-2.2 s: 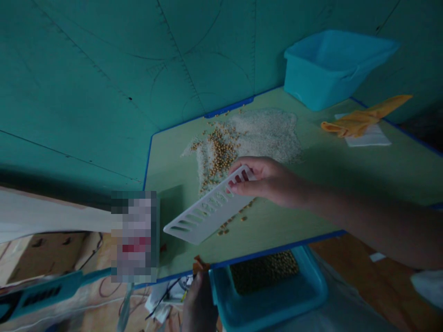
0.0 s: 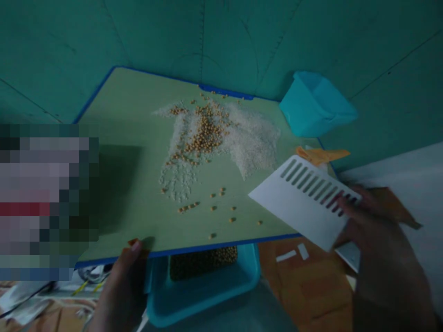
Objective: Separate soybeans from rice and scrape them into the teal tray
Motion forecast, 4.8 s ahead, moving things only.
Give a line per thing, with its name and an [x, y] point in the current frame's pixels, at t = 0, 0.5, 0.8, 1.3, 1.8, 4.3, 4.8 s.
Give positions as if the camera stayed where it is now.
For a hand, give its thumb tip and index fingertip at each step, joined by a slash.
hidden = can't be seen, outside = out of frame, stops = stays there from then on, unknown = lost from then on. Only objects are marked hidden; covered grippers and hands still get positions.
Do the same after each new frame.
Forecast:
white slotted plastic scraper: [307, 202] [288, 240] [308, 190] [289, 203] [279, 231] [262, 177] [246, 195]
small cluster of loose soybeans: [213, 203] [213, 203] [213, 203] [213, 203] [213, 203] [213, 203] [197, 227]
left hand: [141, 249]/[145, 243] [150, 245]/[146, 246] [146, 240]/[144, 241] [145, 240]/[144, 243] [146, 244]/[146, 249] [137, 243]/[133, 241] unknown
right hand: [337, 194]/[336, 194] [316, 229]/[314, 225] [336, 193]/[338, 191] [315, 197]/[316, 193] [305, 217]/[305, 213] [285, 169]/[289, 166] [269, 181]/[270, 177]

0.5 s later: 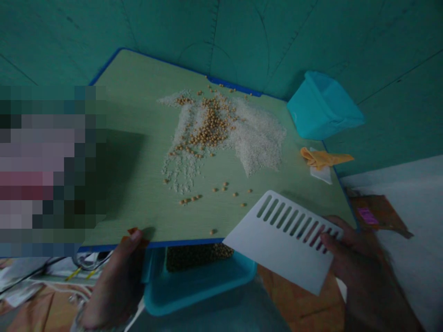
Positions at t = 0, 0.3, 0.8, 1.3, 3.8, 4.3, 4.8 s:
white slotted plastic scraper: [287, 240] [310, 191] [290, 203] [278, 230] [266, 175] [249, 192] [247, 182]
small cluster of loose soybeans: [216, 192] [216, 192] [216, 192] [216, 192] [216, 192] [199, 220] [178, 208]
left hand: [150, 234]/[144, 235] [145, 229]/[142, 230] [144, 229]/[143, 233] [145, 234]/[145, 238] [136, 232]/[131, 230] unknown
right hand: [316, 230]/[314, 226] [339, 196]/[341, 195] [317, 199]/[318, 195] [306, 218]/[306, 214] [291, 168]/[294, 166] [274, 179]/[274, 175] [275, 172]/[278, 168]

